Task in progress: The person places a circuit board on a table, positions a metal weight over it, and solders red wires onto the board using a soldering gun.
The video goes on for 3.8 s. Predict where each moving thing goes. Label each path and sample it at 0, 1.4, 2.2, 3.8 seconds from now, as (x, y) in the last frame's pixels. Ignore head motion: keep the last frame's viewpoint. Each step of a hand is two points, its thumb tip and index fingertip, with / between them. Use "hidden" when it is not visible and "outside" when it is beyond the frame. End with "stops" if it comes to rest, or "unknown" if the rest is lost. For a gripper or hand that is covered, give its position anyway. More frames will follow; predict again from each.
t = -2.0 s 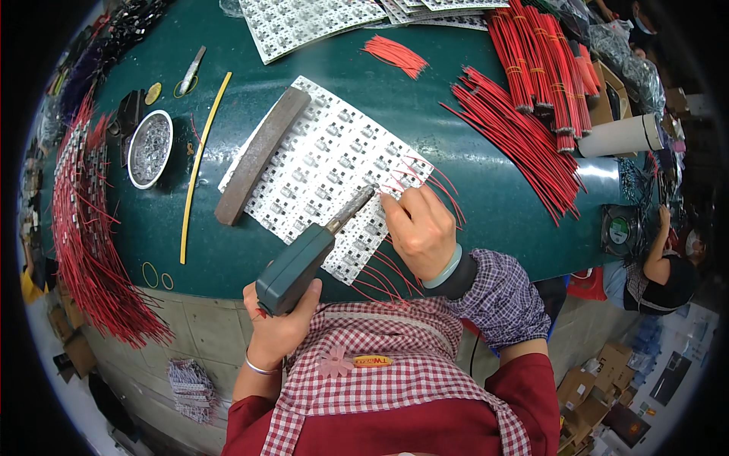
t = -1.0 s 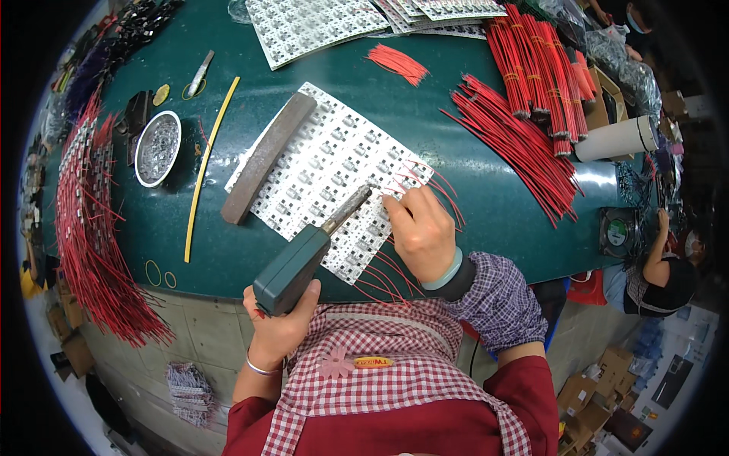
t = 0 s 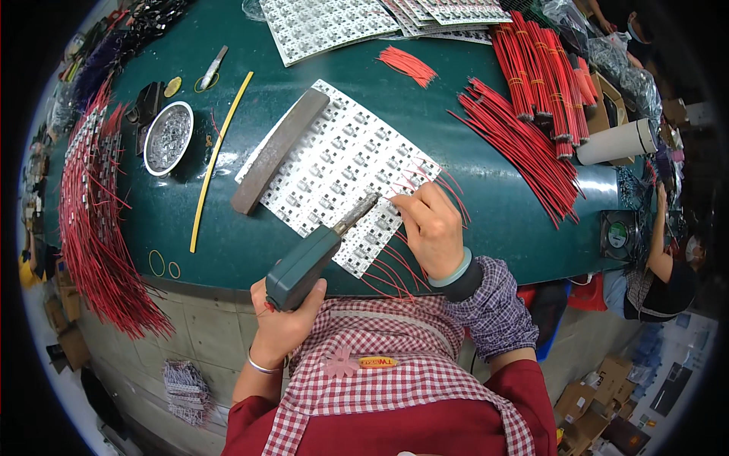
green soldering gun: (311, 258) (247, 214) (263, 167) (240, 218)
left hand: (321, 282)/(312, 276) (269, 244)/(275, 232) (247, 225)/(257, 229) (257, 246)/(261, 229)
right hand: (407, 210)/(401, 202) (420, 223)/(422, 217) (403, 226)/(412, 220) (456, 112)/(456, 102)

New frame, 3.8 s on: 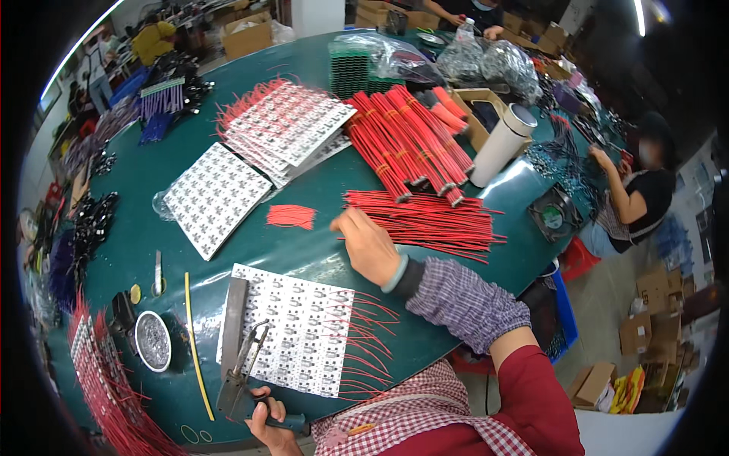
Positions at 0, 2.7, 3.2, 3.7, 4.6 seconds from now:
right hand: (344, 236)/(339, 228) (258, 227)/(262, 221) (269, 217)/(268, 207) (269, 200)/(268, 195) (336, 240)/(337, 235)

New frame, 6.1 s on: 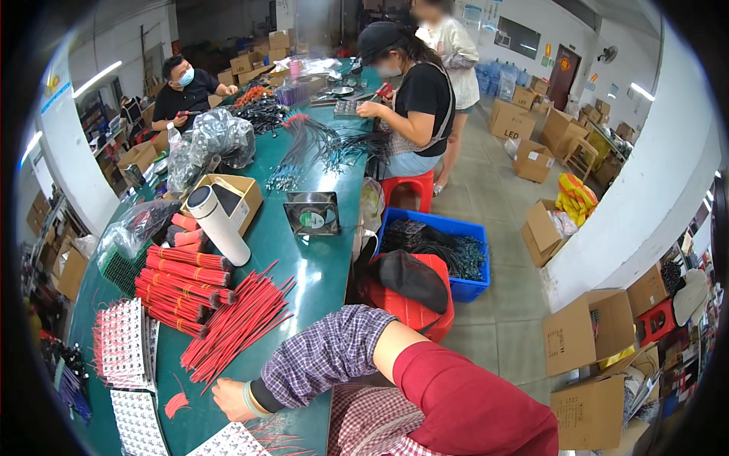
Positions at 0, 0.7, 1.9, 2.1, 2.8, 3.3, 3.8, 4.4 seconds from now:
right hand: (242, 410)/(239, 402) (245, 411)/(243, 404) (253, 421)/(251, 418) (263, 414)/(254, 410) (276, 455)/outside stops

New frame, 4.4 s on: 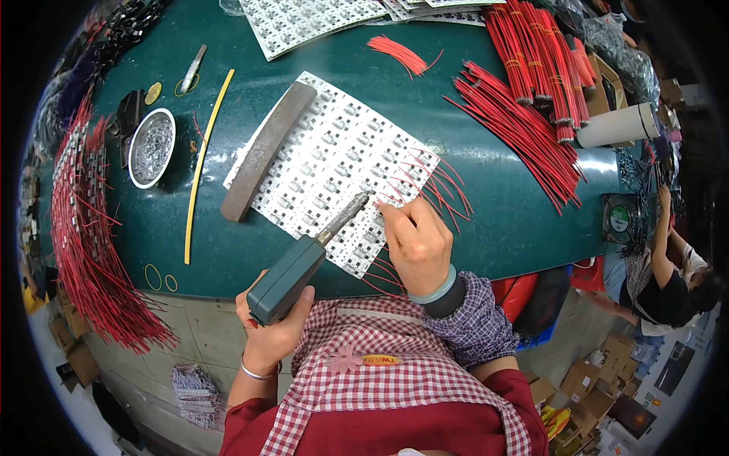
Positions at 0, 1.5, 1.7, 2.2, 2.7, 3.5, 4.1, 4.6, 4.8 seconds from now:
green soldering gun: (294, 269) (287, 282) (288, 283) (295, 283) (285, 286) (284, 287) (278, 290) (286, 294) (290, 294)
small bunch of short red wires: (379, 204) (376, 211) (376, 216) (374, 218) (373, 217) (373, 217) (407, 259) (366, 224) (365, 223)
left hand: (309, 290)/(299, 278) (302, 301)/(294, 288) (302, 301)/(294, 288) (305, 303)/(298, 293) (299, 304)/(292, 295) (299, 304)/(292, 293) (296, 307)/(286, 296) (298, 312)/(289, 301) (301, 310)/(293, 300)
right hand: (393, 218)/(388, 207) (394, 222)/(388, 212) (388, 229)/(383, 219) (385, 231)/(378, 221) (383, 231)/(380, 222) (385, 235)/(380, 222) (428, 270)/(422, 260) (383, 231)/(378, 224) (384, 232)/(377, 224)

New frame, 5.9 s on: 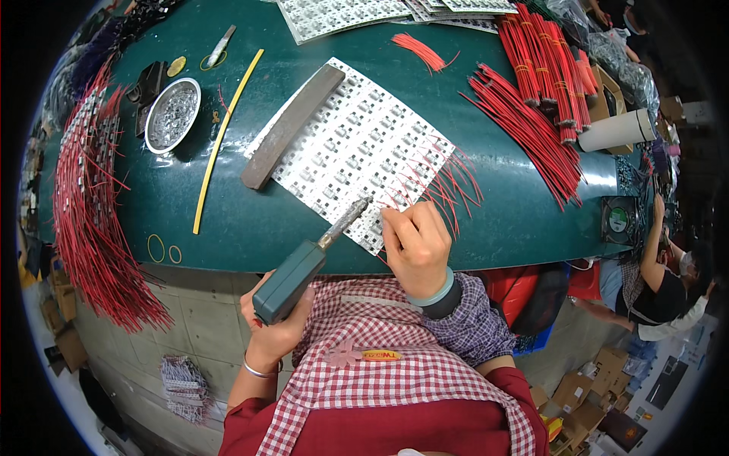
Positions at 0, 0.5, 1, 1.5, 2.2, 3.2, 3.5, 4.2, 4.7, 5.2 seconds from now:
green soldering gun: (296, 272) (301, 272) (289, 271) (293, 275) (251, 196) (244, 200) (238, 210) (239, 212) (243, 202) (248, 173)
short red wire: hidden hidden hidden hidden hidden hidden hidden (439, 68) (464, 93) (455, 126)
left hand: (306, 291)/(300, 278) (309, 290)/(305, 282) (305, 290)/(296, 279) (308, 294)/(301, 285) (258, 231)/(266, 230) (244, 239)/(255, 222) (242, 245)/(254, 229) (245, 252)/(260, 234) (248, 239)/(261, 221) (241, 229)/(259, 218)
right hand: (393, 220)/(390, 212) (390, 221)/(387, 214) (388, 224)/(385, 216) (386, 226)/(383, 219) (369, 229)/(377, 227) (488, 150)/(496, 151) (451, 70)/(450, 66) (444, 74)/(448, 71) (467, 107)/(470, 88) (460, 135)/(455, 125)

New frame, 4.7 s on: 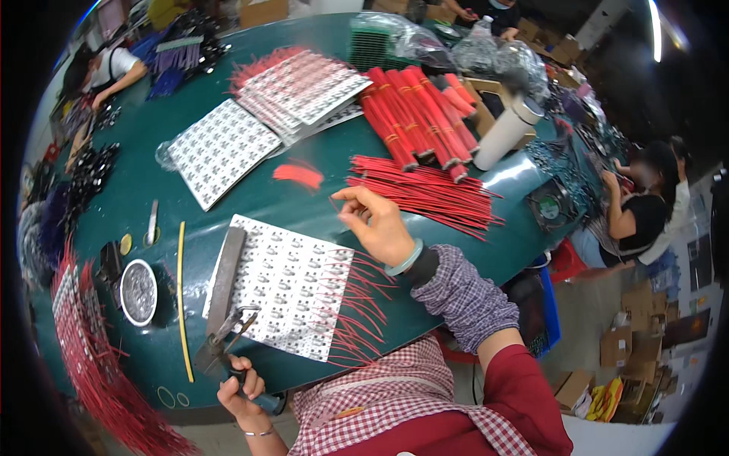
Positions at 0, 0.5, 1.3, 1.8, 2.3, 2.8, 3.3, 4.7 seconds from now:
green soldering gun: (215, 353) (209, 333) (208, 331) (220, 377) (269, 409) (278, 404) (268, 412) hidden
short red wire: (335, 205) (346, 230) (338, 284) (327, 327) (322, 340) (319, 337) (320, 337) hidden
left hand: (230, 380)/(235, 364) (222, 374)/(232, 363) (221, 369)/(229, 359) (246, 396)/(241, 375) (290, 419)/(270, 404) (295, 413)/(285, 408) (290, 419)/(278, 411) (201, 347)/(208, 343)
right hand: (343, 216)/(338, 198) (353, 236)/(345, 230) (342, 290)/(340, 281) (338, 329)/(336, 326) (330, 342)/(328, 342) (333, 338)/(331, 338) (333, 339)/(331, 339) (333, 275)/(336, 274)

